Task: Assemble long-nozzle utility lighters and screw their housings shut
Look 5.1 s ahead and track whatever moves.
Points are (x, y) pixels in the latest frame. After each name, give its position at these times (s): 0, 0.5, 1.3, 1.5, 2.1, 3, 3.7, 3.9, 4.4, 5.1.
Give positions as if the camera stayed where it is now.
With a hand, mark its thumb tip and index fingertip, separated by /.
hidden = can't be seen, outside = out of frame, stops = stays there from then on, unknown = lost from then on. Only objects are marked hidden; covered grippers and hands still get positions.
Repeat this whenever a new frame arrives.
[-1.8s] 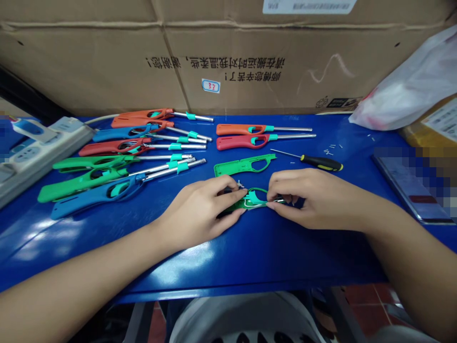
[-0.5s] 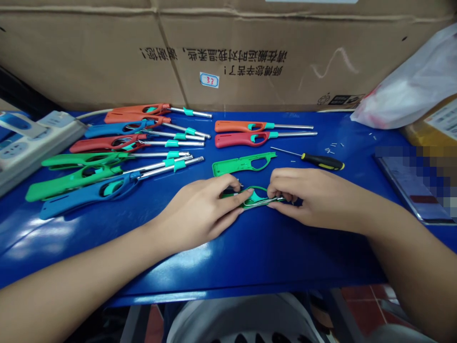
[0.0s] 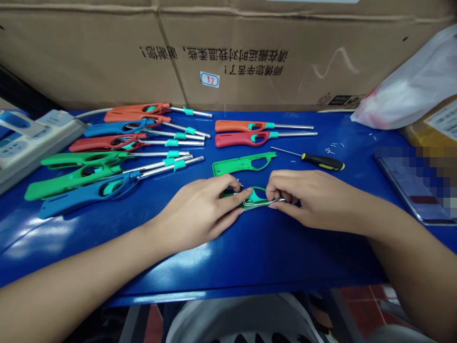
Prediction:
clear lighter fuel tank: (236, 187) (236, 187) (236, 187) (236, 187) (236, 187) (236, 187) (236, 187) (236, 187) (236, 187) (222, 184)
left hand: (240, 209)/(253, 194) (240, 209)/(253, 194) (240, 209)/(253, 194) (240, 209)/(253, 194) (236, 202)/(244, 198) (238, 210)/(242, 197) (238, 209)/(246, 199) (236, 208)/(246, 193) (233, 210)/(251, 202) (227, 186)/(231, 182)
right hand: (275, 202)/(275, 204) (271, 199)/(276, 207) (268, 202)/(270, 208) (267, 201)/(269, 210) (265, 203)/(265, 207) (261, 201)/(250, 199) (258, 197)/(248, 201) (256, 194)/(254, 191) (271, 194)/(271, 198) (265, 198)/(265, 200)

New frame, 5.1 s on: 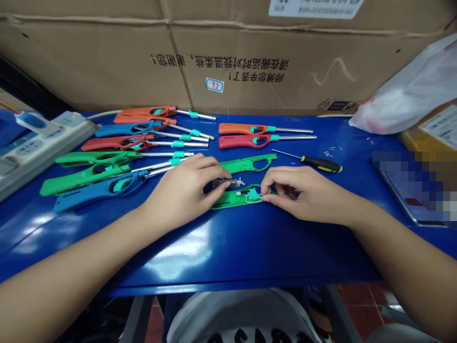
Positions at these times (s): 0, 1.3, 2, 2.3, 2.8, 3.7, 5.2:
green lighter body with metal nozzle: (248, 197) (255, 188) stops
clear lighter fuel tank: (226, 183) (233, 190) (235, 189) stops
left hand: (230, 185)/(234, 182) (243, 194)/(249, 184) (242, 191)/(249, 183) stops
right hand: (266, 197)/(266, 199) (262, 190)/(261, 192) (260, 186)/(259, 188) (260, 187)/(259, 191) (261, 187)/(257, 191) (261, 187)/(259, 192) (259, 185)/(256, 189)

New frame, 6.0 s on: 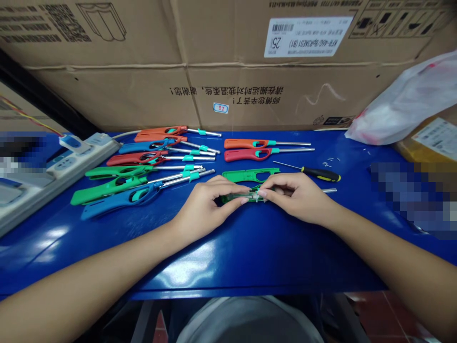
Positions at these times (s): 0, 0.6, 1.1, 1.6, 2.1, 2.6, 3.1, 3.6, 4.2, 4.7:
green lighter body with metal nozzle: (256, 197) (257, 194) (256, 195) (255, 194) (255, 194) (256, 194) (255, 195) (256, 194) (253, 196) (246, 198)
left hand: (247, 201)/(253, 190) (242, 197)/(247, 192) (239, 197)/(244, 196) (242, 206)/(253, 197) (244, 211)/(256, 202) (244, 211)/(254, 202) (244, 212)/(256, 203) (243, 209)/(254, 201) (226, 203)/(232, 199) (237, 203)/(243, 196)
right hand: (258, 192)/(259, 198) (266, 181)/(263, 185) (268, 190)/(264, 189) (266, 198)/(263, 195) (264, 197)/(263, 200) (269, 194)/(266, 199) (270, 197)/(265, 202) (274, 188)/(275, 190) (276, 176)/(277, 181) (255, 204)/(245, 197)

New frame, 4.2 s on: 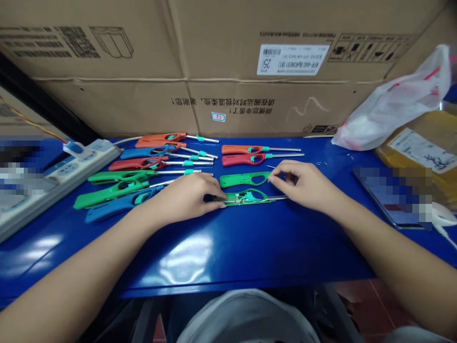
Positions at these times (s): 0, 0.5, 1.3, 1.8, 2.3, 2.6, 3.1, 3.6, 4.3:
green lighter housing cover: (244, 179) (244, 179) (244, 179) (247, 179) (249, 182) (252, 193) (251, 195) (252, 197) (253, 199)
left hand: (224, 205)/(229, 201) (234, 205)/(239, 198) (234, 203)/(241, 199) (227, 187)/(234, 186) (230, 189)/(239, 176) (238, 204)/(242, 189) (238, 203)/(241, 190) (239, 207)/(243, 194) (239, 208)/(243, 196)
right hand: (269, 179)/(270, 183) (250, 205)/(241, 199) (253, 194)/(248, 189) (266, 181)/(262, 182) (265, 178)/(268, 180) (267, 197)/(260, 183) (268, 199)/(261, 190) (269, 201)/(263, 192) (268, 203)/(263, 193)

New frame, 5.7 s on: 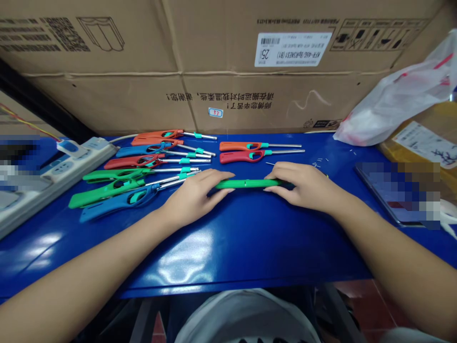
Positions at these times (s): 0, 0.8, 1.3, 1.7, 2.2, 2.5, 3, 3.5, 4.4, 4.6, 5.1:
green lighter body with metal nozzle: (251, 185) (246, 188) (247, 191) (248, 194) (246, 181) (247, 181) (247, 183) (249, 178) (246, 193) (239, 187) (240, 190)
green lighter housing cover: (247, 182) (243, 185) (244, 189) (244, 192) (242, 185) (243, 183) (243, 180) (245, 176) (243, 191) (235, 185) (237, 189)
left hand: (231, 190)/(235, 179) (237, 180)/(239, 178) (241, 198)/(245, 185) (245, 201)/(246, 190) (225, 168)/(234, 171) (229, 175)/(235, 176) (233, 183)/(229, 168) (232, 179)/(225, 167) (240, 191)/(239, 185) (235, 183)/(233, 181) (237, 185)/(234, 187)
right hand: (268, 188)/(266, 185) (259, 196)/(245, 180) (260, 195)/(247, 186) (256, 199)/(246, 195) (266, 188)/(266, 189) (266, 187)/(266, 186) (266, 183)/(261, 183) (288, 149)/(281, 154) (269, 193)/(258, 181) (271, 188)/(268, 181) (269, 185)/(271, 187)

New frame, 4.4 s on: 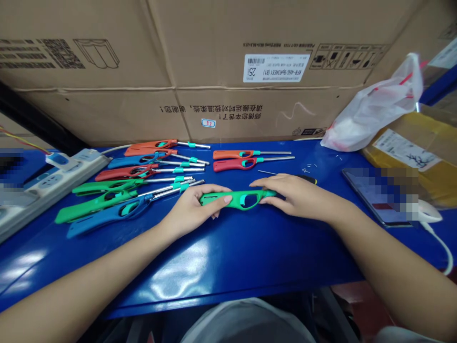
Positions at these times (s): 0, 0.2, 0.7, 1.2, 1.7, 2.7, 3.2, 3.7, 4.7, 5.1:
green lighter body with metal nozzle: (240, 201) (232, 194) (234, 198) (234, 198) (243, 198) (253, 202) (257, 203) (244, 210) (258, 206) (258, 206)
green lighter housing cover: (236, 199) (229, 194) (231, 197) (231, 196) (239, 197) (249, 201) (253, 202) (241, 209) (253, 205) (253, 205)
black and yellow screwdriver: (303, 178) (303, 178) (303, 178) (303, 178) (282, 176) (280, 159) (278, 170) (241, 171) (263, 155) (273, 152)
left hand: (233, 199)/(233, 193) (228, 191)/(226, 189) (230, 194)/(228, 196) (231, 196)/(227, 191) (230, 204)/(229, 190) (237, 212)/(240, 196) (236, 214)/(236, 200) (238, 210)/(237, 197) (229, 194)/(229, 197) (230, 196)/(227, 198)
right hand: (261, 200)/(250, 189) (263, 195)/(260, 188) (262, 192)/(263, 194) (258, 195)/(258, 196) (276, 182)/(271, 178) (274, 169)/(275, 165) (277, 180)/(276, 181) (224, 185)/(233, 185) (262, 167)/(254, 152) (271, 140)/(284, 137)

